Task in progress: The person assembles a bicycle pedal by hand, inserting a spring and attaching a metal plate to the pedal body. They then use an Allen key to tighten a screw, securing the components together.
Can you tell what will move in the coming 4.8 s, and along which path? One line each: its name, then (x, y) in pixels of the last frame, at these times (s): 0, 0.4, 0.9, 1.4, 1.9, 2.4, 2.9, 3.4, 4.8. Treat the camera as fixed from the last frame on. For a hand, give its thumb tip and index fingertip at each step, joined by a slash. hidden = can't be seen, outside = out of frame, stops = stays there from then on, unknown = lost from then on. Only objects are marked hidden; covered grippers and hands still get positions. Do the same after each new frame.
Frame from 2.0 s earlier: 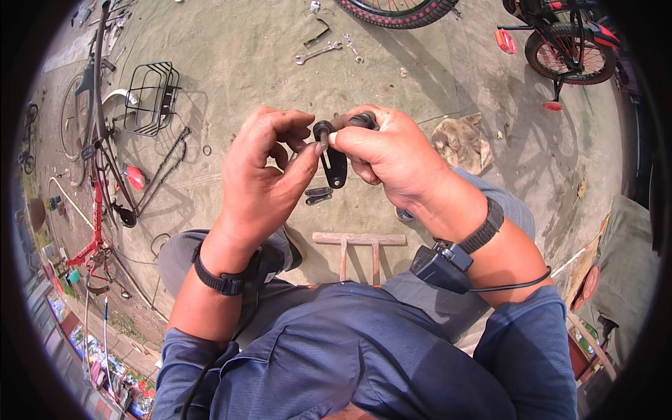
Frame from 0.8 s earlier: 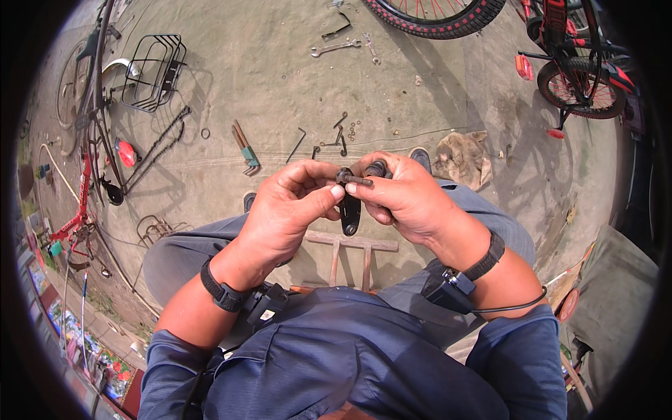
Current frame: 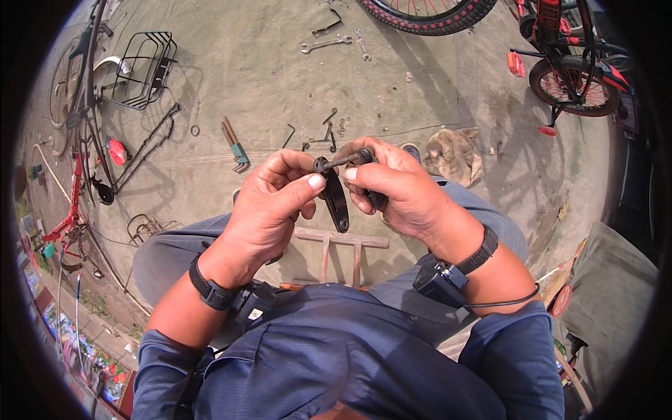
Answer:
black body with coil-like stack of metal parts: (370, 173) (374, 166) (370, 167) (368, 167) (364, 167) (365, 167) (350, 165) (349, 172) (337, 173)
left hand: (317, 178)/(315, 165) (313, 171)/(311, 163) (315, 172)/(311, 163) (313, 169)/(309, 164) (301, 162)/(304, 161) (302, 164)/(309, 160) (312, 168)/(316, 166) (308, 169)/(313, 163) (304, 171)/(311, 161)
right hand: (352, 169)/(339, 159) (384, 143)/(351, 143) (373, 151)/(347, 145) (366, 151)/(347, 142) (360, 153)/(342, 142) (359, 150)/(339, 142) (344, 164)/(331, 154) (368, 165)/(329, 146) (351, 178)/(324, 159)

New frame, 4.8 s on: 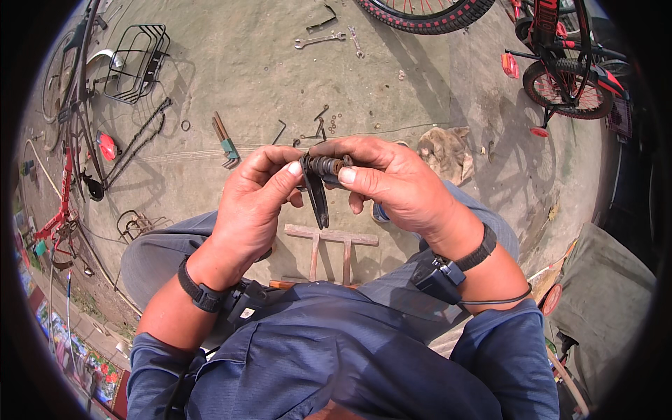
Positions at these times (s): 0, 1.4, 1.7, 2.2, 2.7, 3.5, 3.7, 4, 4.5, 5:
black metal plate with bolt: (316, 192) (321, 203) (323, 202) (328, 198) (324, 203) (327, 205) (325, 205) (323, 205) (311, 183) (294, 186)
left hand: (296, 166)/(303, 157) (303, 170)/(307, 169) (301, 170)/(307, 168) (304, 170)/(309, 163) (317, 175)/(315, 168) (324, 183)/(315, 167) (328, 186)/(315, 165) (324, 183)/(312, 167) (319, 181)/(305, 161) (317, 195)/(305, 157)
right hand: (343, 173)/(316, 155) (350, 165)/(327, 154) (349, 165)/(327, 157) (342, 168)/(325, 154) (336, 182)/(321, 162) (340, 175)/(324, 161) (338, 177)/(322, 162) (336, 177)/(321, 163) (345, 164)/(328, 157) (346, 194)/(334, 169)

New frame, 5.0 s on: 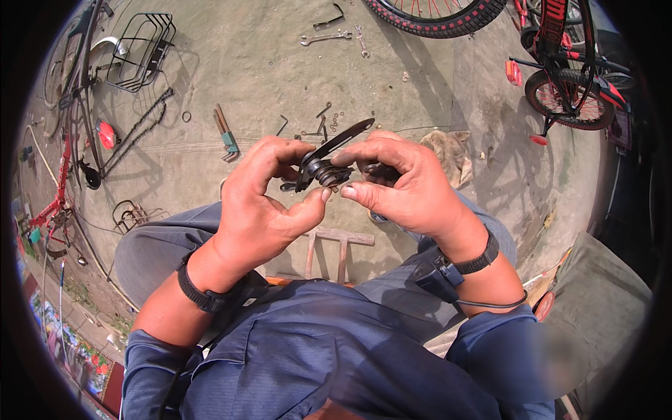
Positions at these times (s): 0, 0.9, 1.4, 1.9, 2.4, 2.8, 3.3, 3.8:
black metal plate with bolt: (298, 181) (295, 173) (296, 179) (312, 161) (309, 190) (311, 167) (304, 184) (305, 171)
left hand: (320, 191)/(310, 152) (320, 197)/(319, 149) (325, 201)/(321, 149) (318, 177)/(321, 147) (317, 174)/(320, 151) (326, 181)/(322, 149) (328, 190)/(326, 153) (324, 178)/(320, 151)
right hand: (350, 191)/(339, 165) (351, 205)/(340, 169) (350, 203)/(342, 164) (356, 181)/(345, 156) (355, 176)/(345, 155) (350, 180)/(343, 158) (348, 191)/(342, 167) (379, 167)/(348, 145)

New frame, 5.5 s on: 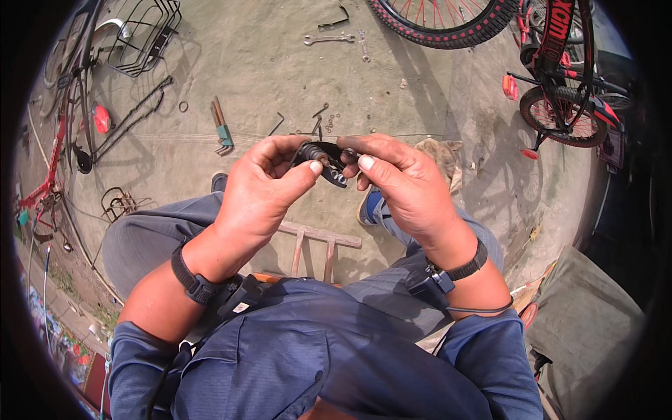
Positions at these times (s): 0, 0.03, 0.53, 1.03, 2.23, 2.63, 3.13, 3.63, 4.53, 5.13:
black metal plate with bolt: (297, 161) (297, 161) (299, 161) (302, 163) (305, 176) (304, 164) (297, 196) (300, 199) (297, 191) (299, 191)
black body with coil-like stack of metal parts: (323, 165) (323, 165) (324, 164) (327, 165) (335, 188) (332, 189) (341, 193) (345, 195) (346, 180) (345, 181)
left hand: (315, 162)/(313, 143) (316, 162)/(313, 143) (317, 166)/(315, 146) (318, 169)/(316, 148) (325, 189)/(331, 159) (318, 174)/(327, 155) (320, 181)/(330, 157) (320, 182)/(333, 160) (323, 173)/(331, 155) (325, 166)/(332, 160)
right hand: (364, 160)/(343, 143) (361, 165)/(341, 143) (344, 184)/(335, 153) (342, 184)/(336, 154) (351, 180)/(326, 145) (354, 181)/(318, 149) (360, 194)/(316, 143) (362, 193)/(310, 153) (333, 200)/(328, 131) (340, 190)/(322, 143)

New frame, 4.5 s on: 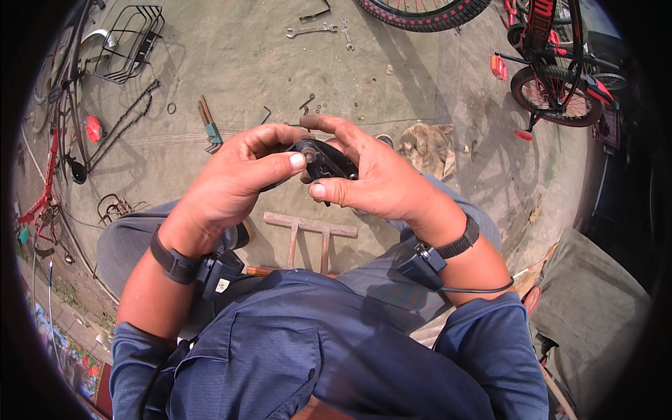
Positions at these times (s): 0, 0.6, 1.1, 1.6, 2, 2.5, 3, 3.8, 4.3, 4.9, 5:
black metal plate with bolt: (277, 178) (279, 178) (279, 178) (280, 176) (282, 176) (282, 176) (286, 175) (292, 150) (291, 155) (307, 160) (312, 165)
black body with coil-like stack of metal parts: (327, 164) (326, 166) (326, 164) (330, 169) (330, 168) (329, 168) (330, 169) (333, 149) (335, 141) (335, 137) (331, 141)
left hand: (301, 157)/(311, 141) (302, 150)/(312, 145) (301, 151)/(311, 145) (300, 151)/(310, 146) (301, 151)/(311, 146) (302, 153)/(311, 145) (304, 152)/(311, 148) (289, 147)/(304, 124) (285, 145)/(306, 123) (299, 154)/(305, 130) (303, 157)/(303, 137)
right hand: (313, 185)/(307, 117) (319, 174)/(302, 130) (321, 187)/(304, 129) (334, 145)/(302, 128) (335, 138)/(302, 128) (331, 134)/(298, 131) (332, 135)/(298, 130) (338, 126)/(309, 121) (340, 128)/(312, 121) (349, 136)/(317, 106) (344, 143)/(313, 114)

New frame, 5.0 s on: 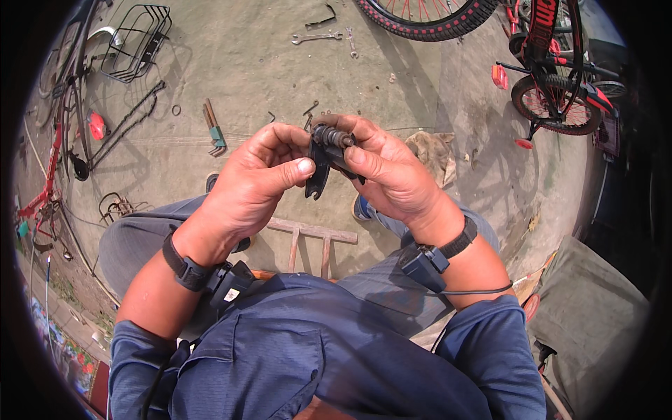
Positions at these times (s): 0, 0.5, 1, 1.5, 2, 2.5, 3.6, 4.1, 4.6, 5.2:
black metal plate with bolt: (318, 170) (351, 123) (343, 141) (351, 147) (345, 145) (339, 148) (342, 153) (340, 145) (341, 143) (338, 139)
black body with coil-like stack of metal parts: (337, 148) (345, 136) (333, 152) (333, 154) (328, 154) (324, 160) (327, 162) (327, 158) (326, 150) (324, 152)
left hand: (309, 162)/(310, 143) (315, 162)/(310, 152) (325, 176)/(314, 156) (318, 175)/(310, 156) (311, 172)/(305, 157) (304, 162)/(303, 157) (306, 163)/(305, 160) (309, 161)/(307, 156) (307, 157)/(306, 153) (302, 151)/(306, 149)
right hand: (350, 150)/(320, 121) (335, 163)/(334, 108) (336, 171)/(331, 121) (333, 173)/(335, 125) (344, 166)/(337, 128) (354, 168)/(334, 129) (353, 170)/(332, 134) (351, 164)/(333, 133) (338, 166)/(331, 122) (341, 158)/(329, 120)

